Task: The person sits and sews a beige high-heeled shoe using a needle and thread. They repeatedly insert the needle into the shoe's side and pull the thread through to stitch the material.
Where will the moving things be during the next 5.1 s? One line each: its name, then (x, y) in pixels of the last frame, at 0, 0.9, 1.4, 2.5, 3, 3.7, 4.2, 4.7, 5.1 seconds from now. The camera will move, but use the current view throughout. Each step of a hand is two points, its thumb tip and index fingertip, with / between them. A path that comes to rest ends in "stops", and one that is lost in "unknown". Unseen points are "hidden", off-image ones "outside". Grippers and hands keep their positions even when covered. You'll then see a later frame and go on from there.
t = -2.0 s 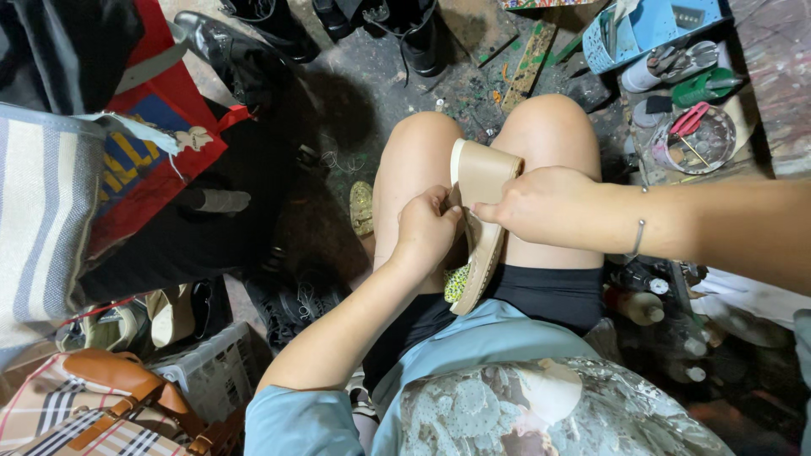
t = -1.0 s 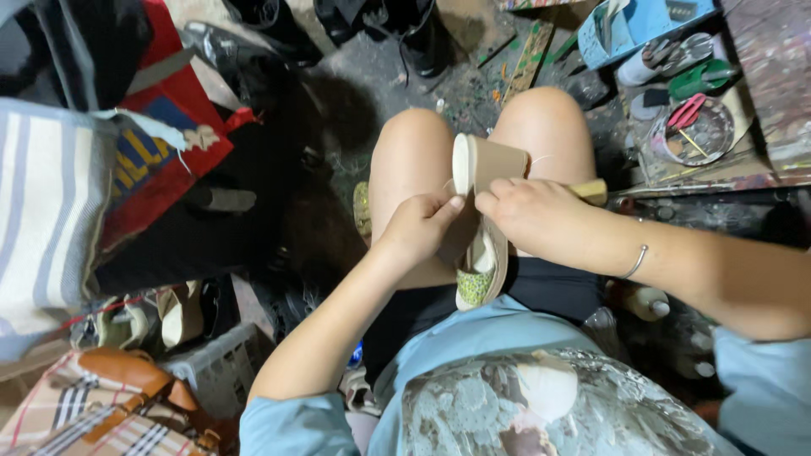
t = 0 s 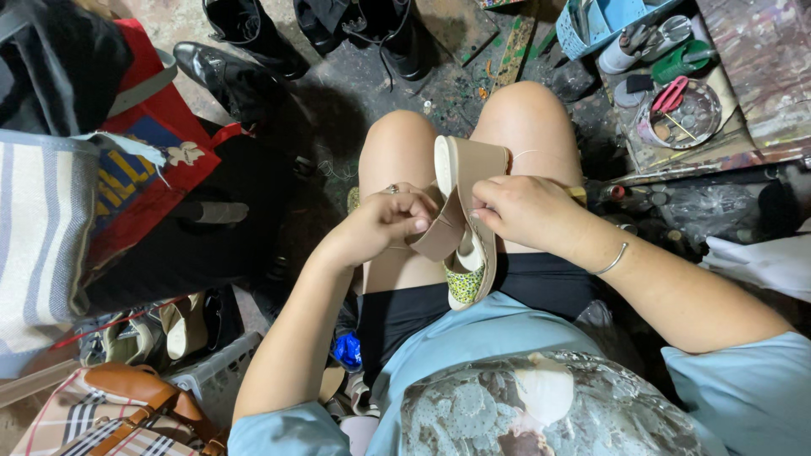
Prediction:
wooden-handled stitching awl: (574, 194) (567, 193) (565, 189) hidden (546, 195) (560, 187) (570, 182) (559, 188) (567, 177)
left hand: (427, 224)/(425, 229) (438, 210)/(444, 210) (446, 223)/(447, 217) (439, 213)/(437, 218) (430, 222)/(437, 222) (436, 232)/(445, 212) (442, 228)/(449, 220) (441, 233)/(449, 227) (438, 234)/(445, 226)
right hand: (477, 216)/(487, 207) (491, 217)/(480, 209) (489, 217)/(484, 212) (493, 205)/(477, 209) (473, 222)/(471, 214) (471, 218)/(479, 212) (496, 214)/(492, 212) (477, 222)/(477, 216) (488, 218)/(484, 213)

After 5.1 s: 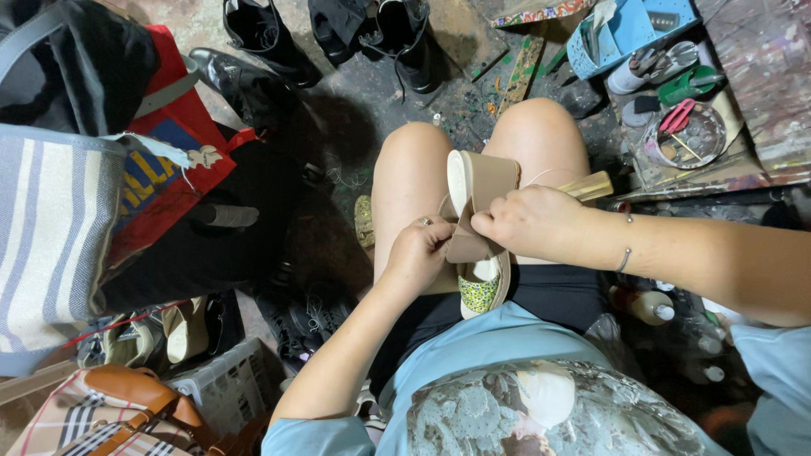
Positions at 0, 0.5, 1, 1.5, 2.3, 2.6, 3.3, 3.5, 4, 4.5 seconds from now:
wooden-handled stitching awl: (580, 190) (598, 185) (598, 187) (584, 183) (600, 186) (606, 187) (591, 185) (574, 183) (561, 187) (577, 193)
thin white sewing thread: (544, 174) (538, 174) (535, 174) (487, 221) (483, 219) (480, 216) hidden hidden hidden (427, 196)
left hand: (450, 242)/(458, 234) (453, 234)/(457, 223) (449, 231)/(447, 225) (442, 227)/(437, 225) (452, 237)/(443, 220) (453, 230)/(453, 213) (459, 226)/(464, 213) (454, 226)/(459, 211) (454, 223)/(456, 230) (432, 238)/(434, 216)
right hand: (500, 228)/(497, 223) (510, 220)/(504, 216) (522, 226)/(513, 220) (483, 219)/(502, 202) (520, 197)/(495, 186) (535, 216)/(488, 212) (511, 222)/(484, 213) (500, 218)/(482, 212) (489, 220)/(481, 213) (486, 222)/(502, 212)

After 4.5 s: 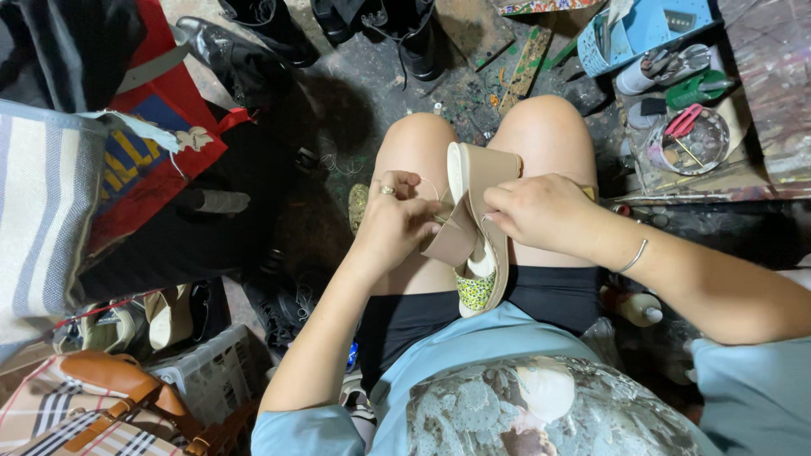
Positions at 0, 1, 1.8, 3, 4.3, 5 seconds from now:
wooden-handled stitching awl: (584, 193) (582, 198) (580, 201) (575, 196) (572, 222) (585, 201)
thin white sewing thread: (432, 189) (449, 207) (427, 225) (542, 175) stops
left hand: (435, 232)/(438, 209) (435, 225)/(441, 217) (409, 215)/(413, 203) (448, 217)/(457, 213) (451, 234)/(457, 219) (453, 236)/(462, 230)
right hand: (491, 218)/(507, 209) (492, 220)/(502, 213) (487, 218)/(501, 213) (499, 220)/(500, 220) (494, 228)/(492, 221) (501, 224)/(500, 218)

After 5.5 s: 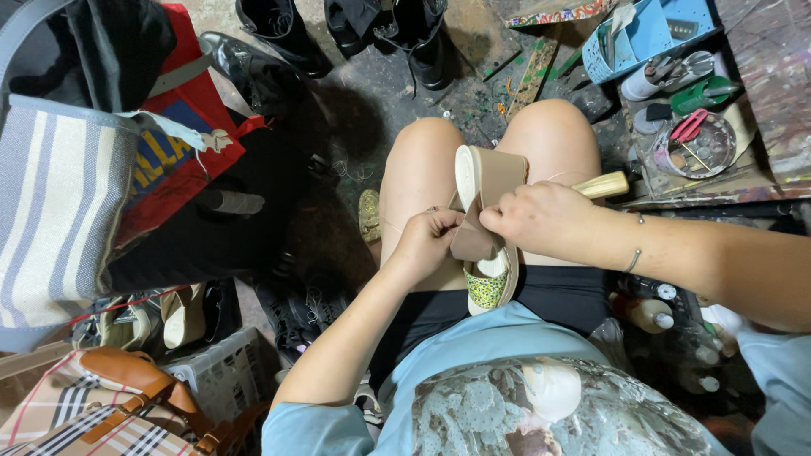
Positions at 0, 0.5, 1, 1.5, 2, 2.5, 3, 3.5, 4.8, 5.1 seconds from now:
wooden-handled stitching awl: (597, 187) (650, 186) (642, 207) (608, 217) (610, 214) (613, 212) (616, 209) (609, 217) (613, 213) (597, 226)
thin white sewing thread: (555, 175) (511, 212) (506, 215) (492, 210) (493, 214) (503, 221) (498, 213) (497, 211) stops
left hand: (462, 232)/(470, 228) (462, 223)/(462, 222) (459, 222)/(450, 225) (438, 214)/(436, 206) (450, 213)/(445, 221) (463, 209)/(454, 215) (457, 213)/(449, 220) stops
right hand: (510, 221)/(508, 217) (547, 212)/(540, 209) (524, 259)/(542, 223) (501, 224)/(504, 210) (501, 224)/(502, 215) (519, 233)/(529, 225) (511, 254)/(498, 219) (511, 240)/(512, 227) (517, 231)/(517, 222) (507, 226)/(496, 210)

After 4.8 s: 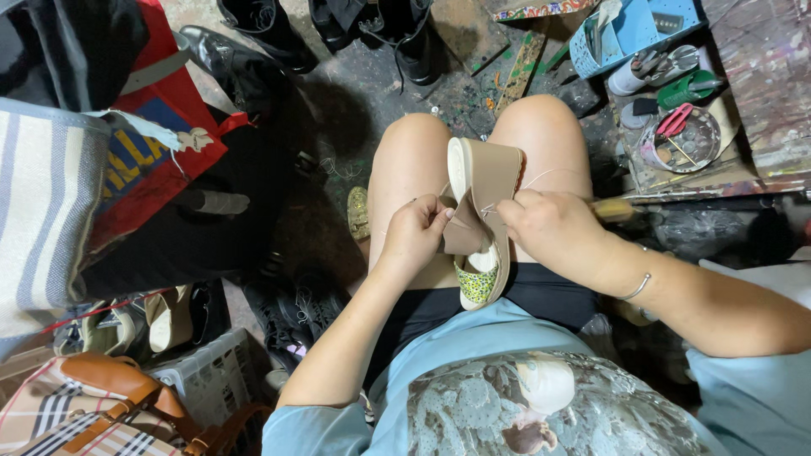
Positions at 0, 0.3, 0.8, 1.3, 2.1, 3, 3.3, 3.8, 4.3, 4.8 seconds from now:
wooden-handled stitching awl: (608, 210) (592, 224) (602, 216) (602, 215) (709, 131) (579, 168) (580, 164) (580, 161) hidden hidden
thin white sewing thread: (490, 208) (488, 207) (490, 203) (487, 203) (531, 167) (416, 192) (420, 187) (420, 175) (415, 181) (548, 143)
left hand: (452, 211)/(443, 221) (449, 209)/(438, 218) (447, 210)/(437, 219) (449, 211)/(439, 219) (451, 210)/(442, 218) (365, 170)/(371, 186) (357, 127)/(363, 147) (364, 108)/(370, 124) (352, 153)/(354, 158) (449, 210)/(447, 202)
right hand: (512, 228)/(512, 219) (502, 224)/(491, 208) (510, 212)/(514, 210) (506, 222)/(496, 204) (590, 126)/(595, 129) (493, 200)/(490, 196) (491, 197)/(491, 196) (489, 195)/(491, 192) (551, 164)/(558, 149) (531, 200)/(494, 180)

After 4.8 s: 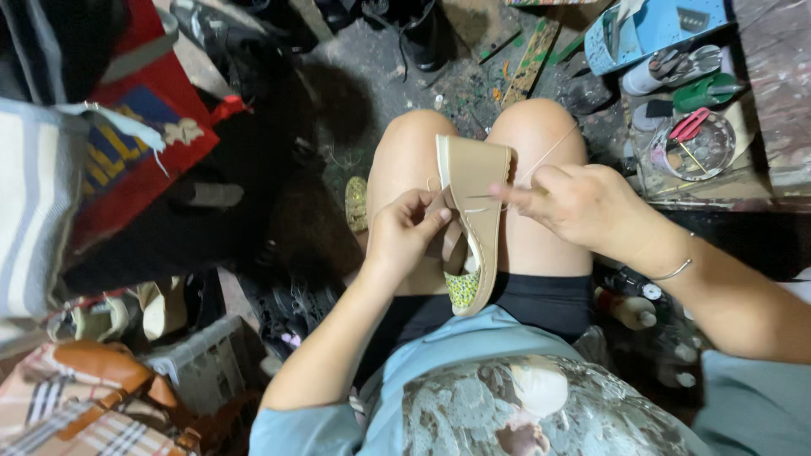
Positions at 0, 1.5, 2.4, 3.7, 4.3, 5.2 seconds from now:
wooden-handled stitching awl: hidden (520, 198) (502, 206) (580, 193) stops
thin white sewing thread: (553, 151) (554, 149) (558, 157) (408, 220) (425, 217) (434, 220)
left hand: (447, 213)/(445, 204) (450, 209)/(451, 204) (450, 207)/(451, 205) (330, 215)/(335, 213) (407, 220)/(411, 208) (423, 226)/(424, 225)
right hand: (532, 208)/(494, 188) (533, 212)/(491, 200) (509, 217)/(473, 206) (481, 214)/(490, 204) (485, 215)/(492, 207) (485, 216)/(495, 211)

